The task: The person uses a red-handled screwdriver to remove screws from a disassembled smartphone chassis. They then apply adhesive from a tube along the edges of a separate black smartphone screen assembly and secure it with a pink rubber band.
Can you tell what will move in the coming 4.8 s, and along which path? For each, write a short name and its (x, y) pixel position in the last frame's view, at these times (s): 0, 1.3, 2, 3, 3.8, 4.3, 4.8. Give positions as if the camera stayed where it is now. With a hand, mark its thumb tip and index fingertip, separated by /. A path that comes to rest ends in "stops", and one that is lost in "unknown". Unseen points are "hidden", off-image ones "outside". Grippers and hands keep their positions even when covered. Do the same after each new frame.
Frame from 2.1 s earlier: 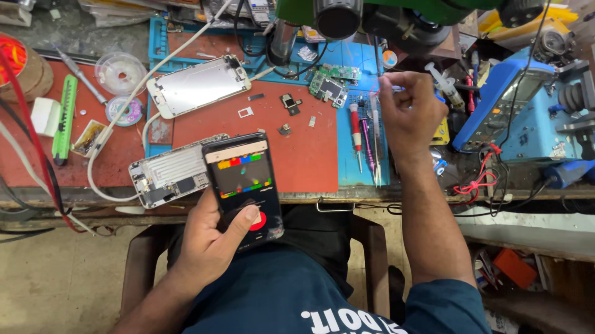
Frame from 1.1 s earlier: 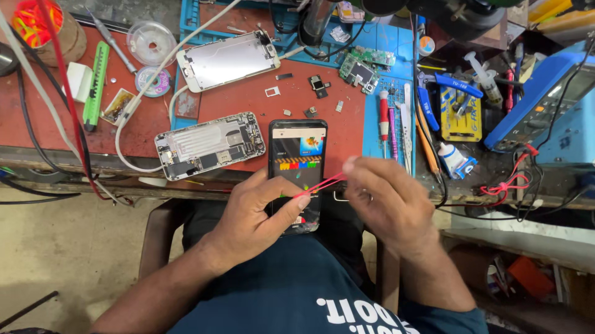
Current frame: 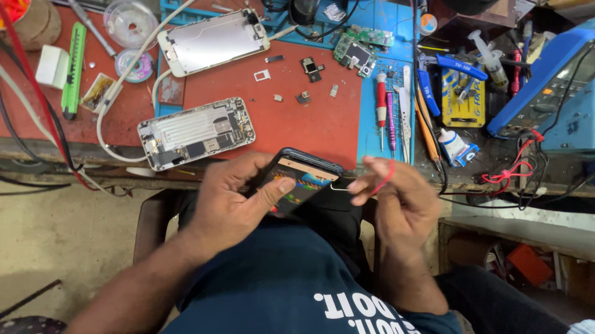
black smartphone: (296, 183) (291, 170) (329, 191) (270, 169) (260, 173) (262, 173) (255, 173)
pink rubber band: (385, 178) (317, 190) (319, 195) (271, 219) (261, 220) stops
left hand: (291, 182)/(295, 169) (281, 166)/(292, 156) (298, 208)/(306, 191) (257, 208)/(260, 166) (250, 210)/(252, 172) (253, 210)/(256, 172) (251, 212)/(249, 170)
right hand: (363, 183)/(369, 151) (345, 244)/(366, 245) (330, 215)/(357, 179) outside outside outside outside

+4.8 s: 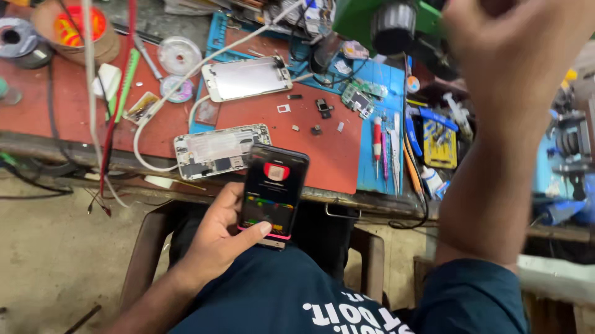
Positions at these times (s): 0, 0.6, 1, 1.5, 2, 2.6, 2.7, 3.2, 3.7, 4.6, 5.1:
black smartphone: (272, 195) (291, 188) (294, 187) (302, 191) (311, 180) (327, 197) (327, 202) (301, 180) (273, 156) (301, 204) (322, 216)
pink rubber band: (274, 236) (293, 228) (297, 227) (303, 230) (315, 215) (318, 236) (316, 237) (293, 218) (258, 191) (275, 229) (282, 259)
pink rubber band: (382, 92) (373, 159) (378, 164) (379, 164) (383, 170) (389, 179) (371, 182) (379, 182) (331, 197) (330, 223) (310, 217)
left hand: (266, 228)/(267, 192) (286, 220)/(284, 183) (289, 218)/(287, 183) (299, 213)/(297, 180) (311, 202)/(296, 145) (322, 224)/(328, 199) (318, 222)/(315, 173) (302, 190)/(302, 178) (271, 166)/(277, 153) (290, 205)/(297, 195) (299, 229)/(303, 212)
right hand: (451, 32)/(446, 47) (375, 171)/(377, 165) (372, 175)/(376, 167) (373, 175)/(376, 171) (386, 166)/(389, 164) (359, 213)/(374, 182) (346, 200)/(360, 175) (356, 213)/(372, 160) (406, 230)/(401, 229) (397, 264)/(396, 259) (344, 219)/(351, 196)

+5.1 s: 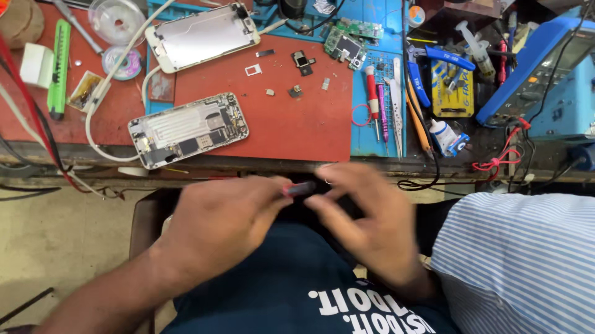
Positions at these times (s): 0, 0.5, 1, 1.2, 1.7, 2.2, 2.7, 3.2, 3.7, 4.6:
black smartphone: (300, 189) (274, 224) (273, 152) (282, 164) (309, 183) (258, 124) (312, 177) (309, 145) (305, 148) (312, 141)
pink rubber band: (252, 247) (267, 267) (273, 234) (275, 220) (254, 209) (229, 196) (261, 198) (287, 199) (284, 201) (294, 199)
pink rubber band: (286, 192) (284, 190) (278, 129) (289, 140) (334, 174) (270, 103) (302, 107) (329, 110) (323, 110) (329, 111)
pink rubber band: (362, 114) (362, 112) (294, 216) (298, 211) (297, 195) (303, 190) (315, 175) (306, 146) (301, 148) (304, 153)
left hand: (275, 208)/(279, 187) (267, 241)/(264, 180) (278, 195)/(276, 185) (279, 200)/(282, 178) (275, 203)/(288, 182) (227, 162)/(242, 129) (274, 188)/(295, 168) (286, 159)/(285, 121) (283, 159)/(287, 132) (294, 166)/(270, 130)
right hand: (323, 193)/(328, 166) (367, 123)/(378, 114) (321, 235)/(308, 235) (325, 222)/(308, 210) (281, 208)/(303, 144) (433, 240)/(414, 250) (318, 200)/(333, 156) (336, 179)/(378, 164) (328, 175)/(373, 149) (332, 176)/(370, 164)

